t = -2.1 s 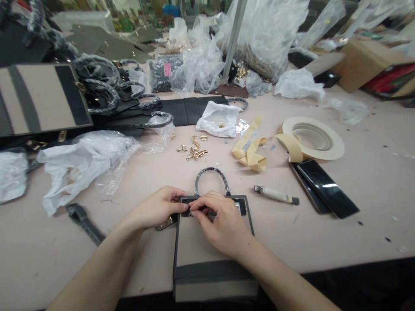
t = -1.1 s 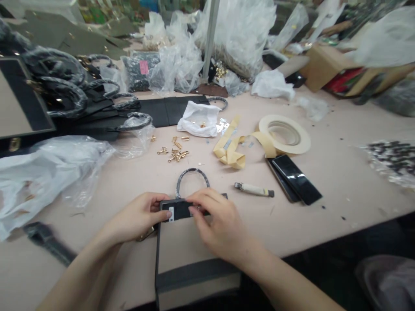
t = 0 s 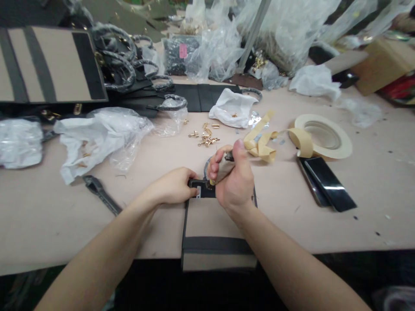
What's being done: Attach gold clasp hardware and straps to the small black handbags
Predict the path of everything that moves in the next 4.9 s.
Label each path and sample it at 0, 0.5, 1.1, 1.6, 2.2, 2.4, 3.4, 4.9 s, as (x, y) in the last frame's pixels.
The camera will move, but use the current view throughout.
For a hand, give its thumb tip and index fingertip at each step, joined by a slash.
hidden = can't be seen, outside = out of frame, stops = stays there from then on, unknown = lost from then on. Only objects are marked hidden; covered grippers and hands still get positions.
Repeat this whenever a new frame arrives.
tape-wrapped metal hand tool: (222, 168) (207, 177) (207, 177) (206, 186) (215, 195) (211, 191) (210, 189) (203, 182)
left hand: (197, 193)/(199, 193) (195, 192)/(200, 193) (196, 192)/(202, 193) (195, 194)/(199, 197) (196, 193)/(198, 193) (196, 193)/(200, 193) (196, 190)/(196, 193) (190, 188)/(192, 193)
right hand: (233, 141)/(220, 160) (212, 160)/(205, 179) (214, 159)/(206, 177) (209, 175)/(201, 193) (202, 200)/(203, 196) (199, 196)/(203, 195) (217, 167)/(207, 186) (210, 159)/(203, 179)

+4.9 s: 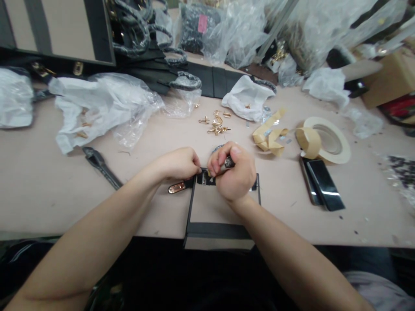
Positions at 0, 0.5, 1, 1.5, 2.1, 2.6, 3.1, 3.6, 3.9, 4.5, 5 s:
small black handbag panel with beige lining: (220, 209) (221, 209) (220, 209) (220, 210) (227, 210) (224, 211) (225, 209) (225, 211) (263, 224) (355, 299) (306, 267)
tape-wrapped metal hand tool: (223, 166) (218, 166) (215, 170) (215, 171) (275, 188) (300, 191) (282, 184) (290, 187) (303, 178) (379, 217) (379, 217)
left hand: (198, 173)/(198, 178) (199, 173)/(199, 179) (195, 173)/(198, 179) (195, 174)/(196, 178) (217, 164)/(220, 152) (241, 183)/(234, 180) (241, 181)/(235, 181) (240, 182)/(236, 180) (266, 180)/(272, 187) unknown
right hand: (234, 144)/(221, 164) (232, 142)/(216, 166) (228, 147)/(214, 171) (229, 149)/(215, 172) (311, 172)/(280, 189) (343, 175)/(306, 193) (304, 169)/(287, 190) (309, 171)/(290, 190) (284, 176)/(285, 168) (396, 252)/(311, 202) (345, 227)/(329, 178)

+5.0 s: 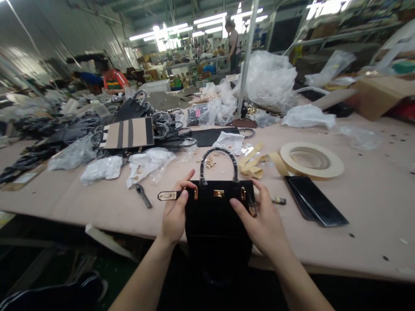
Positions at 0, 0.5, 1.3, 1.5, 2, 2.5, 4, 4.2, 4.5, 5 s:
small black handbag panel with beige lining: (219, 220) (225, 223) (222, 218) (219, 215) (214, 214) (213, 214) (209, 218) (211, 216) (218, 219) (220, 220)
left hand: (187, 188)/(193, 190) (176, 193)/(192, 190) (181, 191)/(195, 188) (180, 190)/(191, 186) (174, 187)/(174, 182) (227, 207)/(226, 201) unknown
right hand: (235, 198)/(249, 180) (257, 191)/(249, 189) (253, 192)/(248, 192) (253, 193)/(245, 192) (244, 192)/(238, 192) (239, 194)/(232, 193) (236, 194)/(233, 195) (239, 193)/(236, 194) (245, 195)/(240, 196) (246, 197)/(241, 198)

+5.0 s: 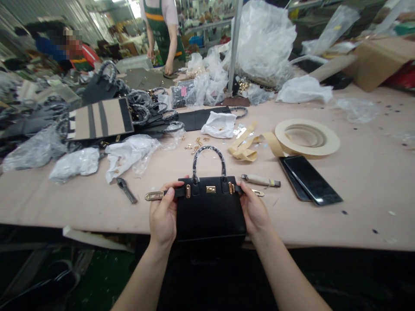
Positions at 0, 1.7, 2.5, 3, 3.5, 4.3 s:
small black handbag panel with beige lining: (210, 211) (95, 83) (168, 246) (193, 250) (194, 202) (207, 223)
left hand: (173, 187)/(180, 184) (94, 86)/(88, 76) (171, 275)/(134, 246) unknown

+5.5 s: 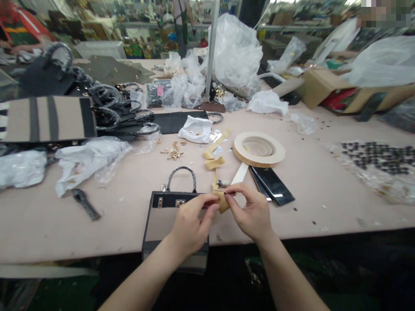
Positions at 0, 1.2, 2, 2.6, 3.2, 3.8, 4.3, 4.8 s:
small black handbag panel with beige lining: (170, 226) (170, 226) (170, 226) (180, 217) (178, 219) (180, 218) (179, 219) (177, 221)
yellow tape backing strip: (215, 164) (217, 164) (201, 158) stops
left hand: (215, 206)/(218, 200) (207, 214)/(214, 216) (183, 215)/(186, 210) (176, 201)/(176, 201) (187, 199)/(185, 195) (188, 197)/(185, 197) (182, 202)/(184, 193) (184, 202)/(179, 197)
right hand: (228, 193)/(224, 194) (244, 209)/(238, 207) (192, 212)/(189, 215) (190, 200)/(193, 206) (192, 200)/(193, 205) (194, 209)/(192, 213) (193, 205)/(193, 205) (189, 203)/(189, 203)

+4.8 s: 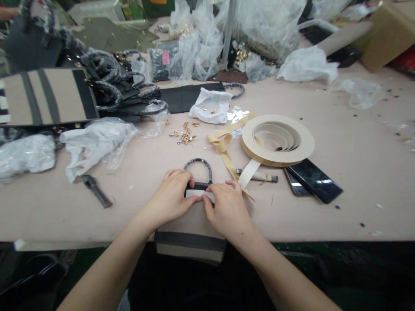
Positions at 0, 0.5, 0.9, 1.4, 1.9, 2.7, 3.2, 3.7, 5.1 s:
left hand: (198, 195)/(193, 189) (196, 194)/(198, 189) (190, 188)/(193, 178) (188, 187)/(191, 181) (218, 213)/(217, 211) (205, 199)/(203, 200) (215, 197)/(210, 185) (218, 188)/(211, 187) (224, 197)/(224, 203)
right hand: (205, 195)/(205, 195) (207, 203)/(205, 209) (214, 204)/(215, 207) (215, 202)/(216, 204) (227, 217)/(223, 218) (223, 190)/(222, 194) (218, 190)/(214, 186) (220, 185)/(218, 189) (228, 200)/(226, 197)

